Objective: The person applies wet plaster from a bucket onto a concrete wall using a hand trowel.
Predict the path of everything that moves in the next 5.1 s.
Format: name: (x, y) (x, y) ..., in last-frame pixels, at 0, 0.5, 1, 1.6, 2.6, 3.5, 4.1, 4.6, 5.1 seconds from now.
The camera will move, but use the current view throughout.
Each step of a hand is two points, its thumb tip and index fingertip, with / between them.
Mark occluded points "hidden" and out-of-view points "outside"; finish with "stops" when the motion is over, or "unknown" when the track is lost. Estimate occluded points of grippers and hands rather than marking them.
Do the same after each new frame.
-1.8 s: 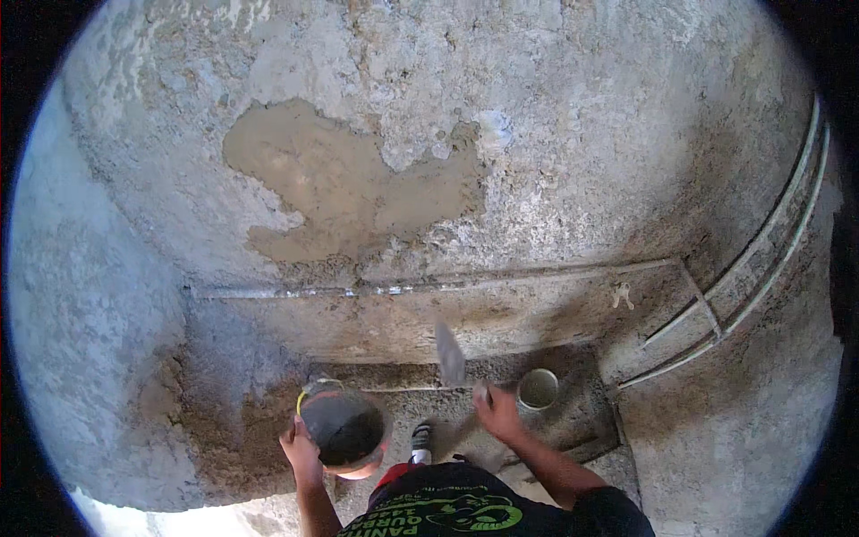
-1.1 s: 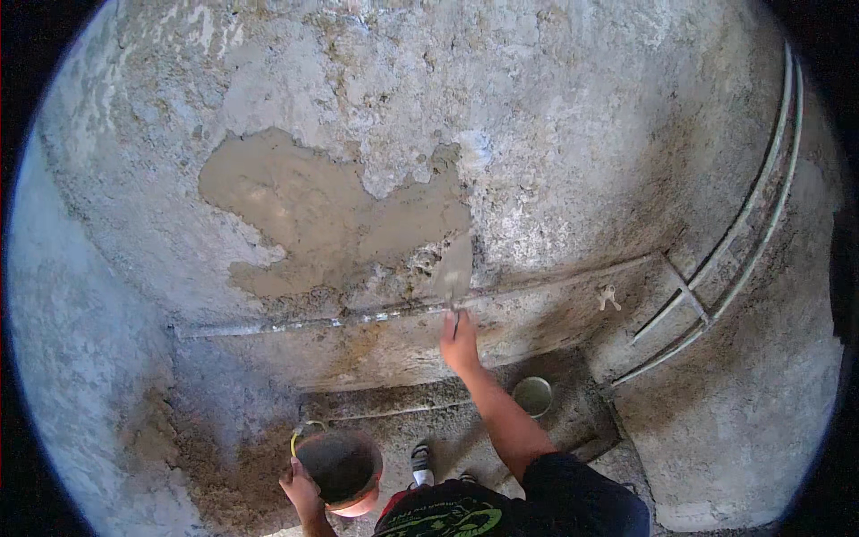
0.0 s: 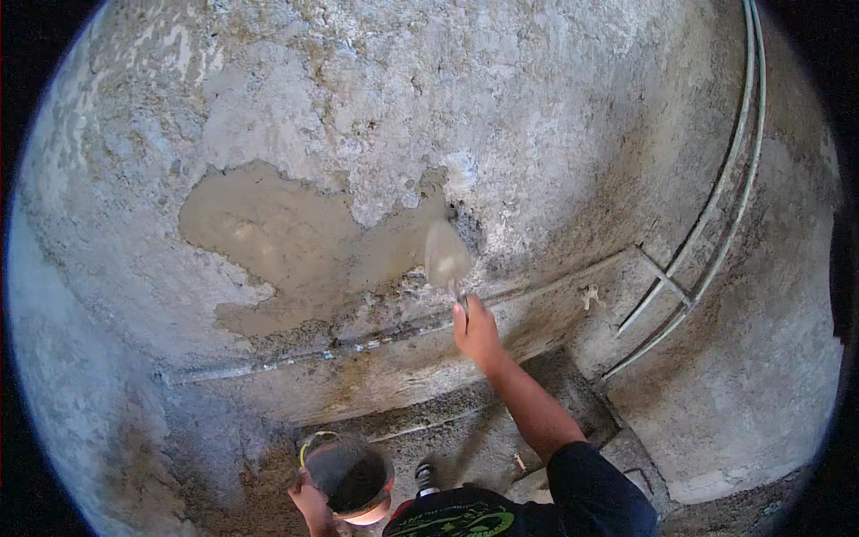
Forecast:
orange bucket with yellow handle: (349, 478) (327, 469) (355, 471) (430, 499) (408, 516) (338, 503) (345, 511) (357, 530) (354, 529)
metal hand trowel: (448, 262) (477, 374) (521, 432) (520, 457) hidden (407, 490) (626, 456) (436, 438) (428, 296)
left hand: (297, 467)/(307, 483) (282, 449)/(291, 466) (311, 455)/(320, 468) (363, 493)/(382, 513) (373, 474)/(375, 496) (307, 489)/(311, 513) (288, 493)/(301, 514) (298, 529)/outside (297, 526)/outside
right hand: (455, 310)/(464, 302) (481, 401)/(487, 401) (513, 460)/(523, 453) (543, 473)/(547, 454) (451, 504)/(446, 498) (479, 485)/(465, 465) (568, 397)/(588, 380) (466, 452)/(472, 447) (458, 355)/(464, 335)

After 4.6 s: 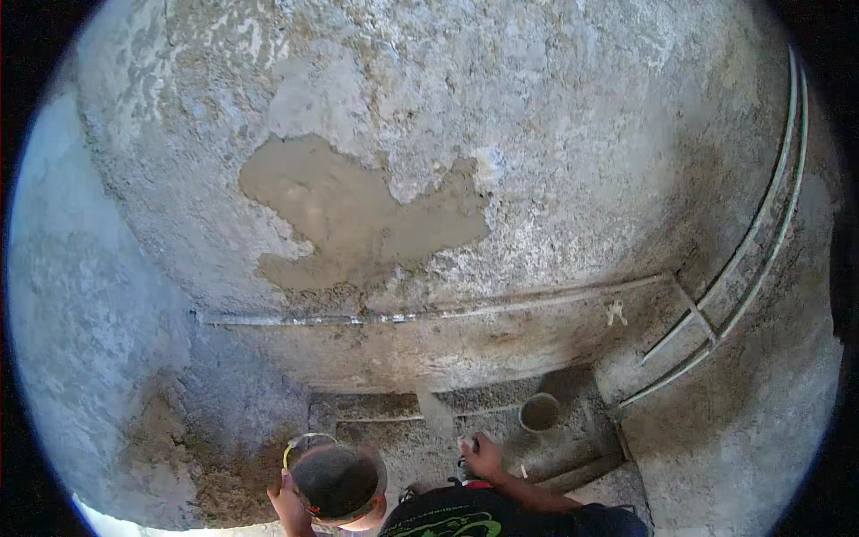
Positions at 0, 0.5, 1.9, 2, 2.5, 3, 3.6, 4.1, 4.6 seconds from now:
orange bucket with yellow handle: (337, 485) (334, 483) (337, 485) (342, 485) (332, 492) (316, 492) (328, 513) (359, 523) (365, 509)
metal hand trowel: (440, 420) (456, 278) (456, 213) (442, 237) (508, 464) (476, 470) (491, 502) (496, 513) (406, 499)
left hand: (283, 468)/(290, 483) (284, 465)/(293, 482) (284, 471)/(292, 486) (288, 471)/(294, 488) (283, 478)/(287, 489) (284, 472)/(289, 487) (299, 488)/(303, 504) (313, 499)/(317, 520) (341, 479)/(335, 492)
right hand: (464, 440)/(472, 439) (472, 338)/(483, 321) (457, 269)/(472, 256) (453, 289)/(465, 276) (495, 488)/(504, 489) (485, 493)/(498, 486) (497, 526)/(511, 522) outside/(518, 532) (452, 515)/(456, 500)

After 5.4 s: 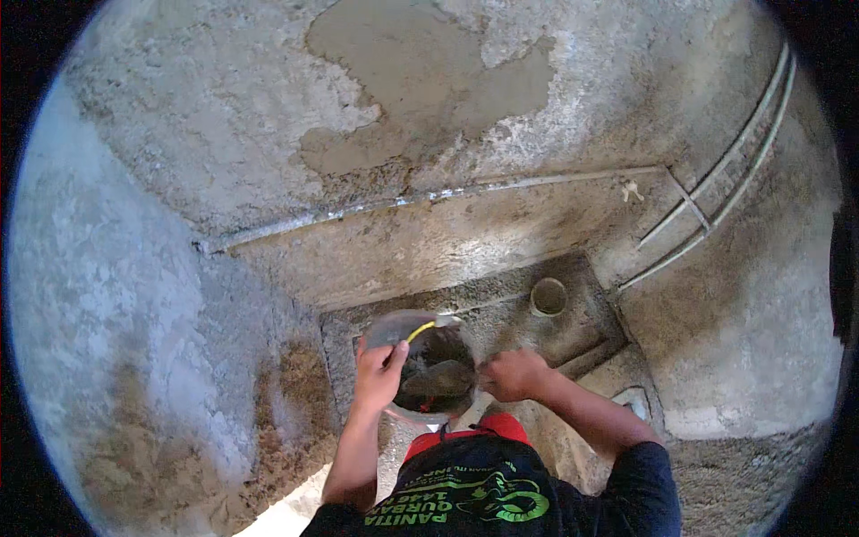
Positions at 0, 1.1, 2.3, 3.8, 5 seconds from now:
orange bucket with yellow handle: (423, 367) (357, 359) (370, 351) (366, 376) (466, 379)
metal hand trowel: (451, 379) (488, 184) (430, 213) (431, 348) (476, 383)
left hand: (409, 346)/(396, 366) (305, 345)/(318, 363) (316, 342)/(327, 364) (347, 361)/(347, 374) (467, 302)/(450, 322)
right hand: (486, 390)/(489, 376) (497, 231)/(500, 234) (456, 247)/(462, 232) (480, 368)/(473, 347) (503, 377)/(497, 370)

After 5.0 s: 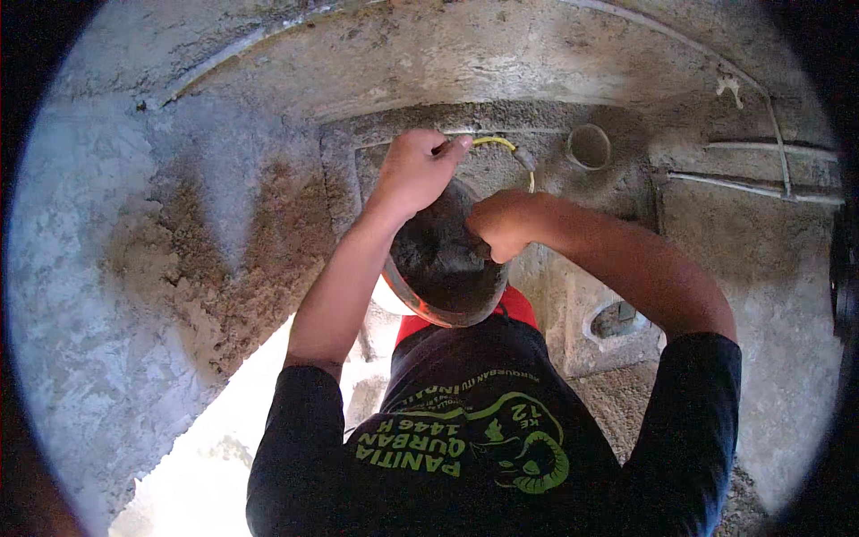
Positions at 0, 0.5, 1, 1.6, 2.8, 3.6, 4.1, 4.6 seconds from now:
orange bucket with yellow handle: (443, 252) (420, 251) (343, 179) (357, 170) (384, 192) (409, 210) (387, 195) (380, 215)
metal hand trowel: (463, 250) (437, 259) (422, 199) (547, 168) (603, 70) outside outside outside
left hand: (464, 142)/(436, 165) (453, 162)/(409, 184) (288, 142)/(283, 194) (280, 120)/(281, 161) (296, 192)/(314, 219) (314, 203)/(333, 229) (301, 198)/(319, 223) (293, 212)/(308, 236)
right hand: (498, 252)/(495, 238) (464, 259)/(474, 250) (512, 245)/(506, 211) (624, 164)/(651, 145) (604, 119)/(606, 114) outside outside (598, 22)/(608, 22)

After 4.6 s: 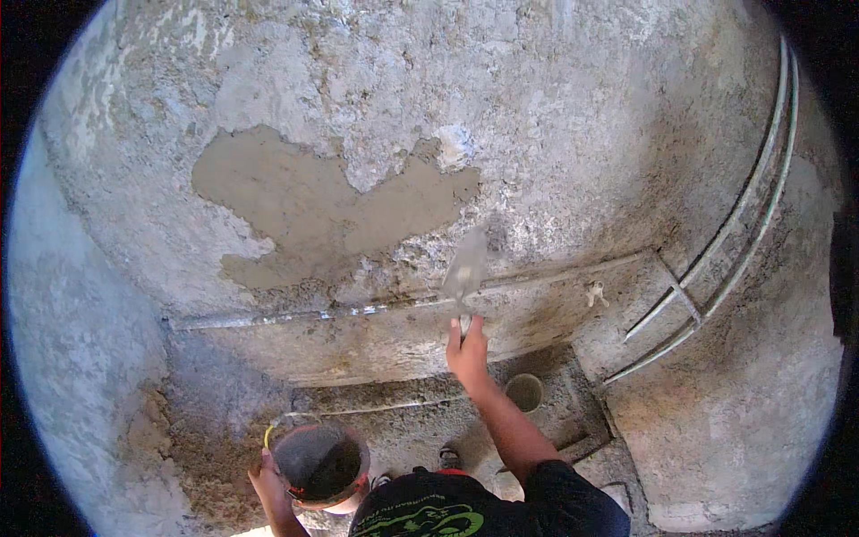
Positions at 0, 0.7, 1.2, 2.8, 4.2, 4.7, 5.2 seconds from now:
orange bucket with yellow handle: (319, 465) (300, 472) (305, 475) (323, 476) (331, 488) (331, 476) (326, 483)
metal hand trowel: (466, 271) (442, 409) (455, 352) (434, 273) (408, 264) (373, 287) (368, 240)
left hand: (261, 449)/(270, 467) (251, 453)/(258, 469) (258, 456)/(263, 474) (271, 461)/(280, 479) (275, 484)/(289, 499) (280, 472)/(291, 491) (277, 471)/(287, 485)
right hand: (453, 319)/(466, 313) (444, 443)/(457, 439) (451, 395)/(459, 395) (450, 313)/(462, 310) (445, 301)/(455, 286) (403, 315)/(413, 299) (402, 278)/(416, 263)

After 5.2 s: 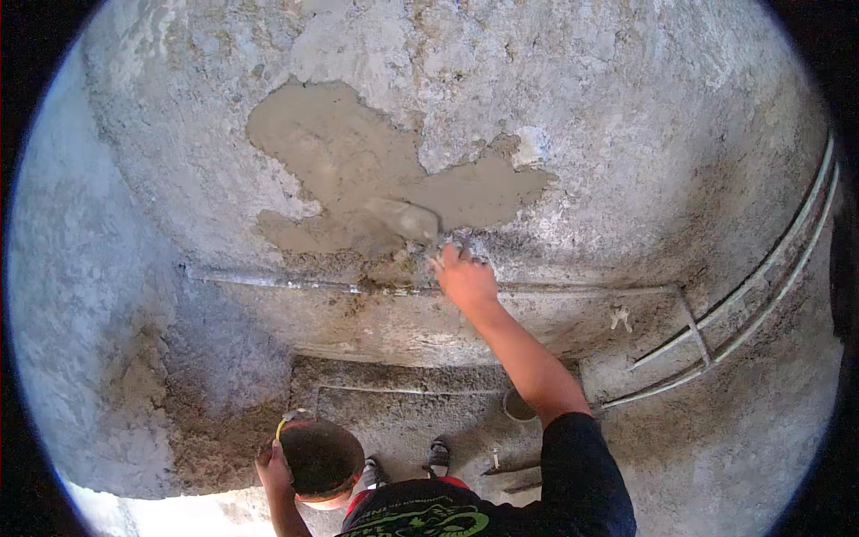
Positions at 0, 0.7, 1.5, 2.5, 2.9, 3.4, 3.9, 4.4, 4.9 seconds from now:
orange bucket with yellow handle: (321, 462) (303, 452) (268, 453) (276, 468) (279, 466) (318, 461) (330, 466) (321, 458) (283, 448)
metal hand trowel: (411, 223) (391, 209) (349, 165) (423, 194) (391, 183) (413, 198) (403, 240) (456, 241) (340, 436)
left hand: (273, 442)/(280, 459) (259, 440)/(267, 454) (241, 435)/(247, 448) (248, 454)/(248, 454) (248, 451)/(252, 462) (273, 448)/(279, 470) (284, 455)/(298, 463) (269, 448)/(281, 468) (263, 436)/(265, 452)
right hand: (439, 267)/(455, 255) (403, 271)/(416, 268) (386, 216)/(411, 200) (414, 253)/(432, 253) (415, 236)/(437, 228) (430, 256)/(448, 243) (432, 280)/(443, 262) (458, 293)/(475, 287) (388, 448)/(385, 429)

